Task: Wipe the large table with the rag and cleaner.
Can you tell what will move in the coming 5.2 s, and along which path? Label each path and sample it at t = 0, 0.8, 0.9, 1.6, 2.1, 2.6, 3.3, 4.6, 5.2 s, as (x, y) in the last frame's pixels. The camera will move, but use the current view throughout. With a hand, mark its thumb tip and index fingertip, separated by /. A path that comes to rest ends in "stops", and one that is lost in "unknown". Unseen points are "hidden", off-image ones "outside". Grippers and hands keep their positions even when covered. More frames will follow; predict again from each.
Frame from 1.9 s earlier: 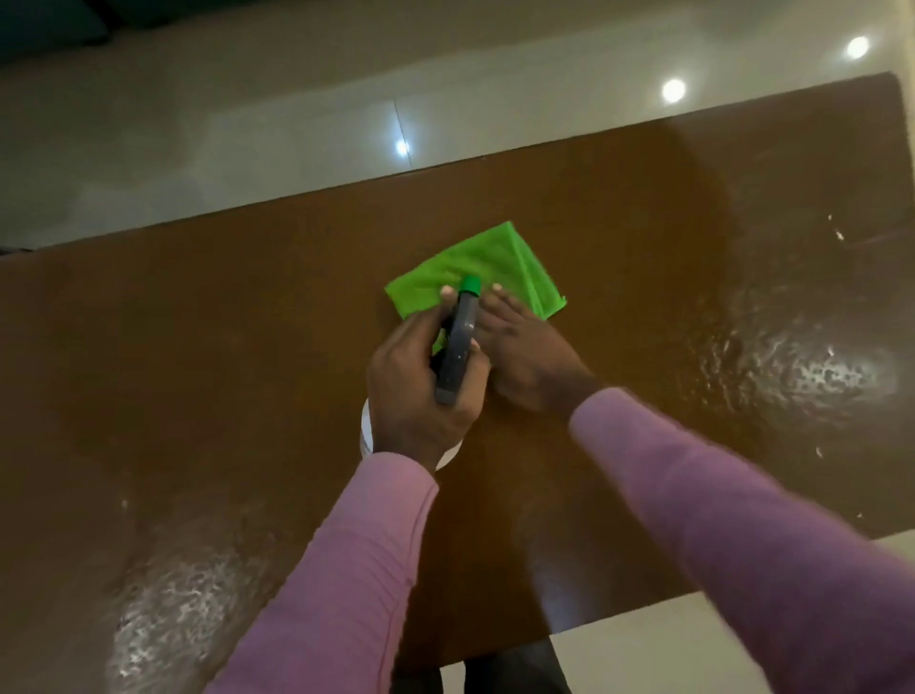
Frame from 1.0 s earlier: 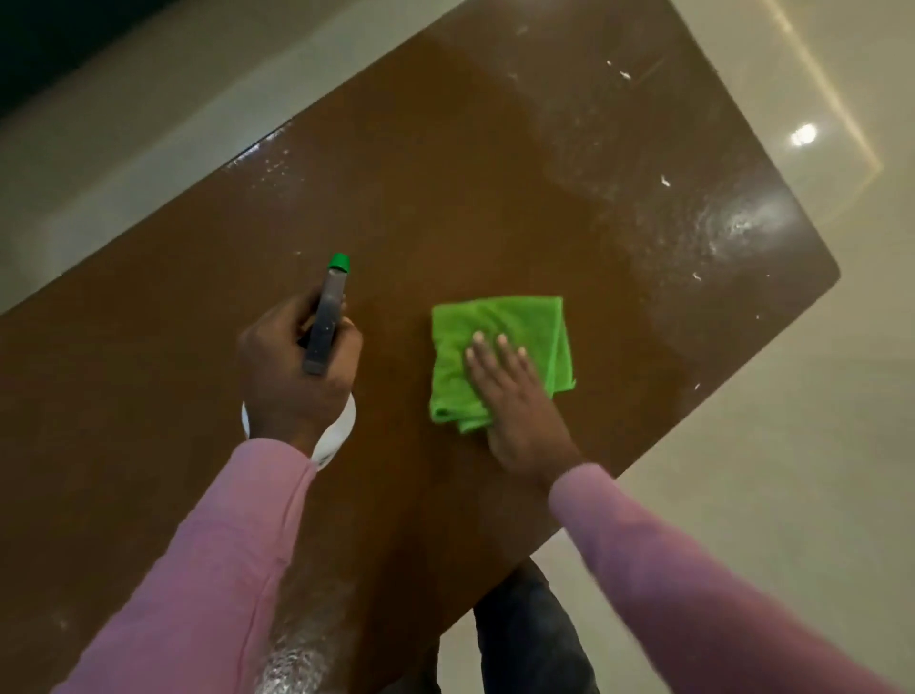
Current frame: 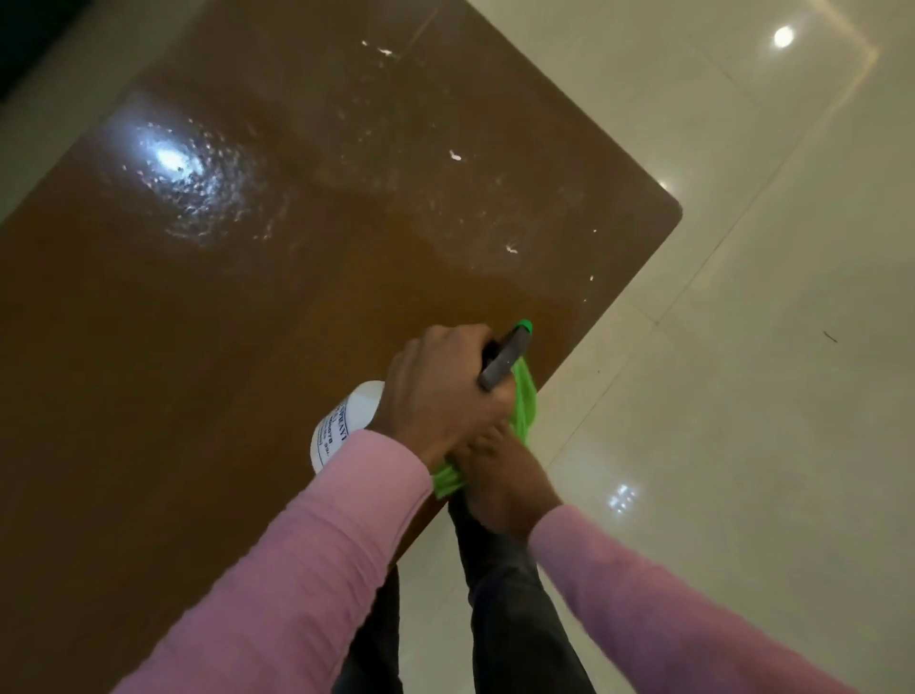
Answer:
green cleaning cloth: (500, 422) (532, 351) (521, 364) (612, 222) (543, 211) (473, 232) (502, 122) (356, 42) (306, 21)
white spray bottle with black and green nozzle: (407, 405) (437, 317) (415, 305) (374, 312) (349, 302) (331, 300) (304, 228) (254, 219) (212, 219)
left hand: (509, 362)/(493, 366) (505, 245)/(488, 275) (476, 232)/(464, 254) (430, 257)/(425, 268) (398, 235)/(398, 257) (365, 233)/(372, 251) (362, 147)/(354, 166) (271, 130)/(278, 150) (208, 142)/(219, 160)
right hand: (458, 477)/(431, 424) (524, 410)/(501, 352) (540, 413)/(498, 363) (608, 271)/(600, 214) (544, 263)/(518, 199) (480, 284)/(442, 210) (514, 180)/(475, 115) (359, 115)/(326, 51) (330, 79)/(283, 39)

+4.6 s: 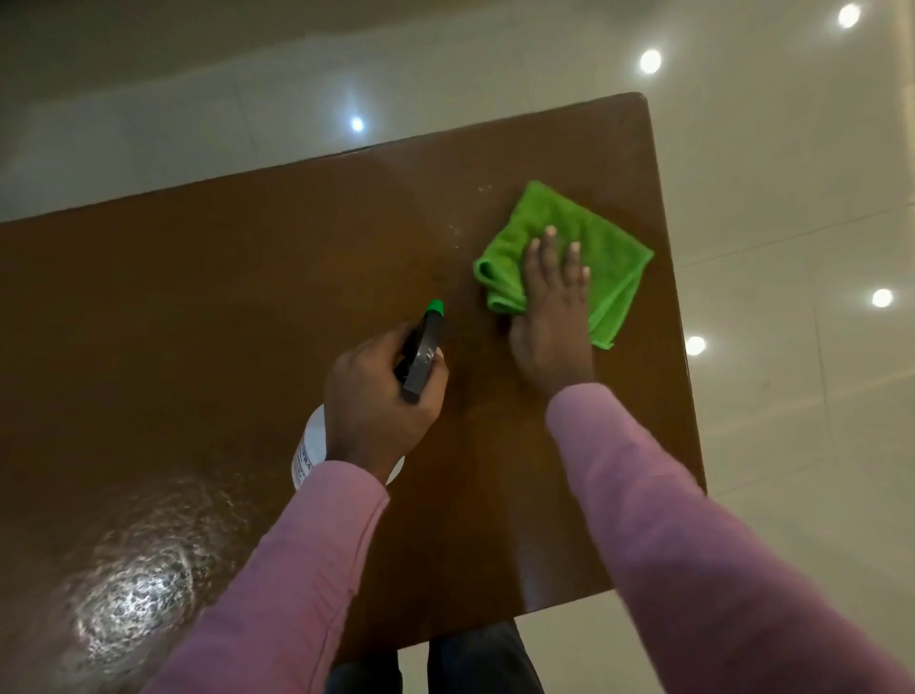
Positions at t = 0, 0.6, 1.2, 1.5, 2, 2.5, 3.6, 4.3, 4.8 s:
green cleaning cloth: (563, 263) (535, 219) (424, 197) (437, 258) (595, 201) (607, 126) (616, 512) (538, 578) (451, 600)
white spray bottle with black and green nozzle: (375, 415) (340, 409) (327, 411) (330, 410) (329, 411) (342, 417) (296, 598) outside outside
left hand: (443, 350)/(435, 350) (384, 334)/(382, 355) (359, 328)/(359, 355) (355, 326)/(357, 358) (353, 327)/(358, 338) (379, 349)/(380, 344) (332, 589)/(307, 519) outside/(174, 686) outside
right hand: (520, 320)/(532, 244) (518, 279)/(504, 207) (431, 259)/(386, 191) (448, 330)/(401, 256) (585, 274)/(572, 201) (604, 193)/(601, 120) (603, 560)/(613, 494) (496, 604)/(531, 551) (425, 636)/(446, 577)

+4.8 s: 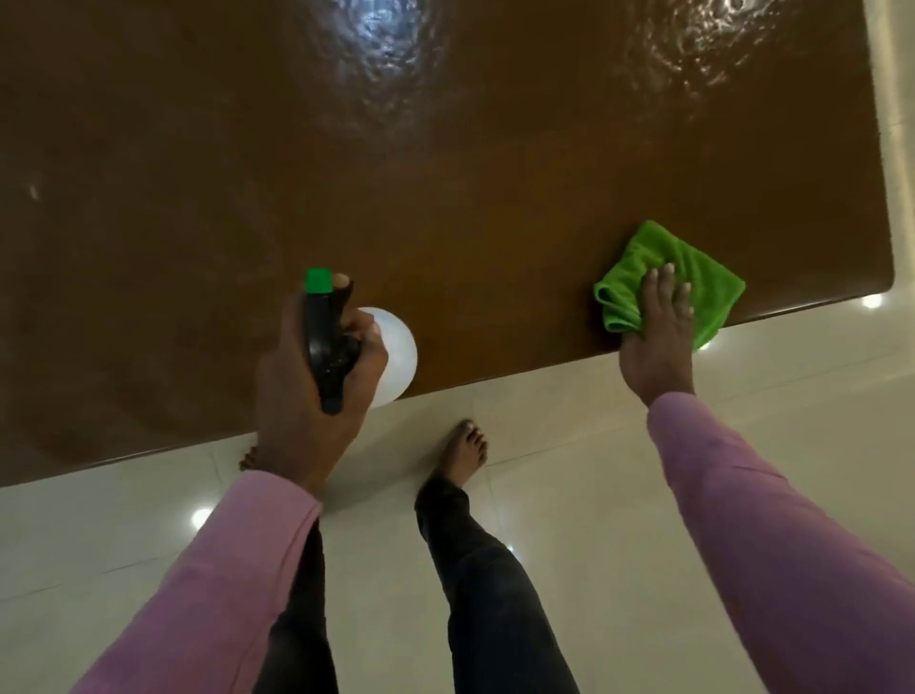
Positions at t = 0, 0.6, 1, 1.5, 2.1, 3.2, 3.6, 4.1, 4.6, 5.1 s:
green cleaning cloth: (668, 286) (457, 317) (233, 379) (160, 332) (29, 248) (29, 351) (106, 388) (177, 390) outside outside
white spray bottle with black and green nozzle: (353, 352) outside outside outside outside outside outside outside outside outside
left hand: (375, 332)/(353, 288) outside outside outside outside outside outside outside outside outside
right hand: (634, 333)/(657, 274) (419, 363)/(455, 301) (257, 438)/(200, 368) (175, 391)/(137, 315) (50, 312)/(10, 245) (45, 408)/outside (90, 455)/(75, 375) (160, 458)/(166, 380) outside outside

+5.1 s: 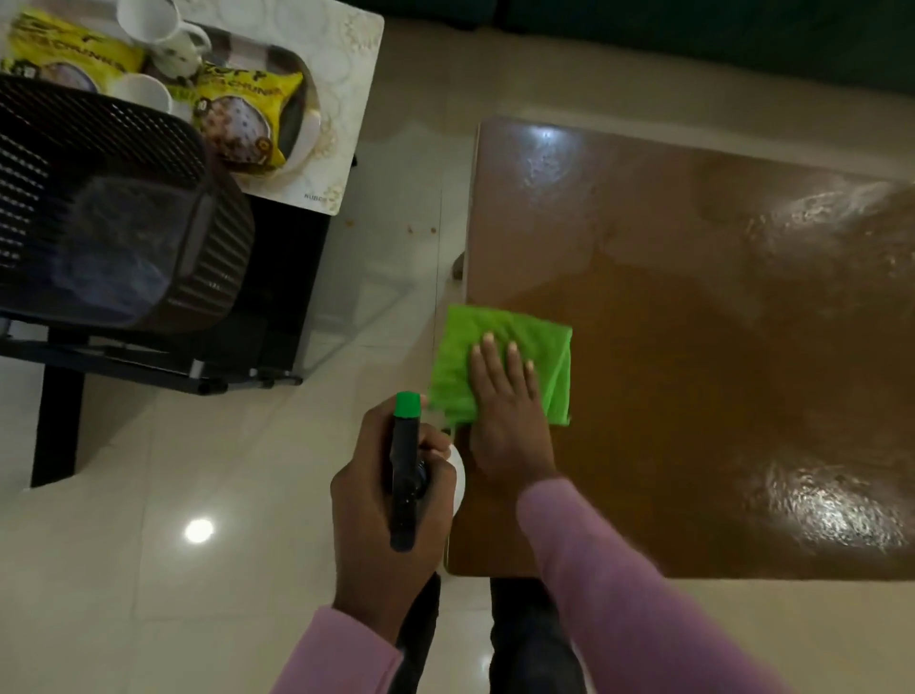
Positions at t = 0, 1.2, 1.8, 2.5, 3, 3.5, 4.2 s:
green cleaning cloth: (503, 366) (744, 178) (702, 207) (771, 280) (685, 386) (597, 506) (623, 510)
white spray bottle with black and green nozzle: (416, 477) (583, 280) (585, 309) (551, 354) (547, 376) (520, 471) (544, 563)
left hand: (441, 449)/(431, 409) (606, 261)/(592, 220) (609, 308)/(578, 260) (567, 359)/(546, 305) (568, 376)/(544, 316) (541, 483)/(532, 412) (565, 572)/(574, 513)
right hand: (476, 410)/(474, 346) (723, 209)/(734, 163) (693, 256)/(695, 194) (755, 325)/(763, 269) (693, 443)/(674, 371) (587, 562)/(578, 491) (605, 569)/(595, 502)

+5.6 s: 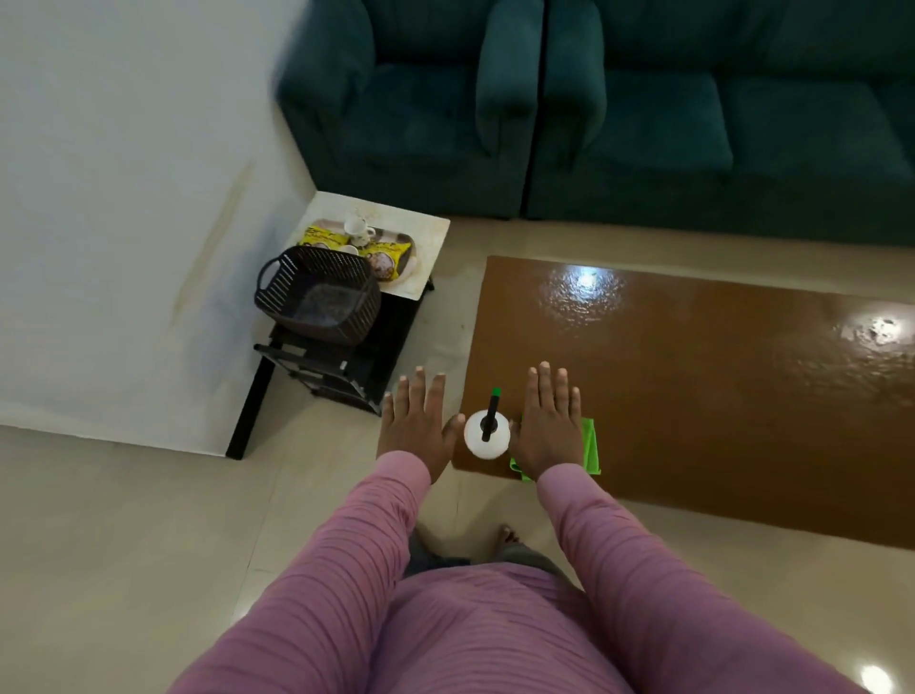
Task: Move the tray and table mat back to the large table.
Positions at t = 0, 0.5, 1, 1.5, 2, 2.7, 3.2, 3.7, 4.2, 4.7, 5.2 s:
tray with two cups and yellow snack packets: (357, 248) (357, 248) (357, 248) (357, 248) (357, 248) (357, 248) (360, 260) (362, 263) (365, 220) (341, 207) (335, 242)
left hand: (457, 411)/(435, 368) (339, 377)/(324, 339) (275, 350)/(268, 317) (251, 272)/(243, 245) (248, 215)/(246, 194) (276, 207)/(278, 192) (297, 237)/(292, 240) (296, 254)/(299, 256) (293, 212)/(296, 214) (254, 205)/(263, 208) (239, 220)/(246, 230)
right hand: (516, 414)/(538, 366) (406, 386)/(425, 336) (345, 355)/(367, 310) (314, 267)/(336, 228) (304, 213)/(329, 181) (342, 216)/(364, 195) (399, 255)/(419, 249) (405, 253)/(414, 256) (416, 207)/(423, 211) (397, 189)/(411, 192) (401, 243)/(418, 244)

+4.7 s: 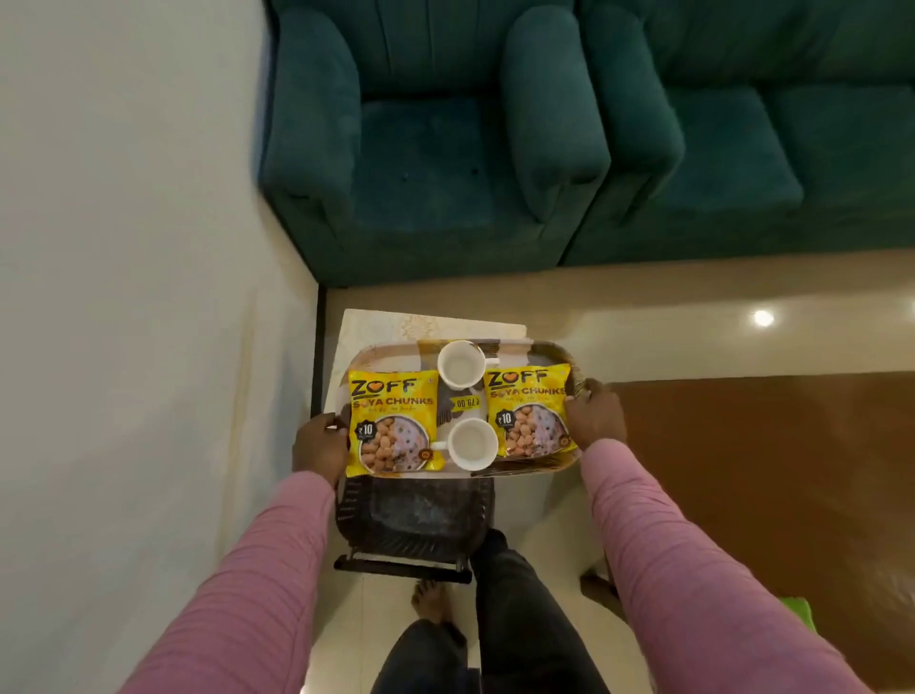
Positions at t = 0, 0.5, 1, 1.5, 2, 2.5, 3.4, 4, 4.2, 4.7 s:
tray with two cups and yellow snack packets: (462, 406) (521, 528) (711, 646) (826, 642) (816, 534) (730, 469) stops
left hand: (341, 433)/(350, 430) (372, 520)/(376, 520) (547, 647)/(542, 631) (657, 665)/(656, 653) (681, 558)/(702, 555) (639, 499)/(636, 492) (720, 506)/(693, 478) (847, 660)/(816, 592) outside/(835, 669) outside
right hand: (573, 403)/(577, 390) (665, 548)/(667, 522) (886, 683)/(861, 643) outside outside (814, 461)/(806, 457) (837, 490)/(855, 462) outside outside outside

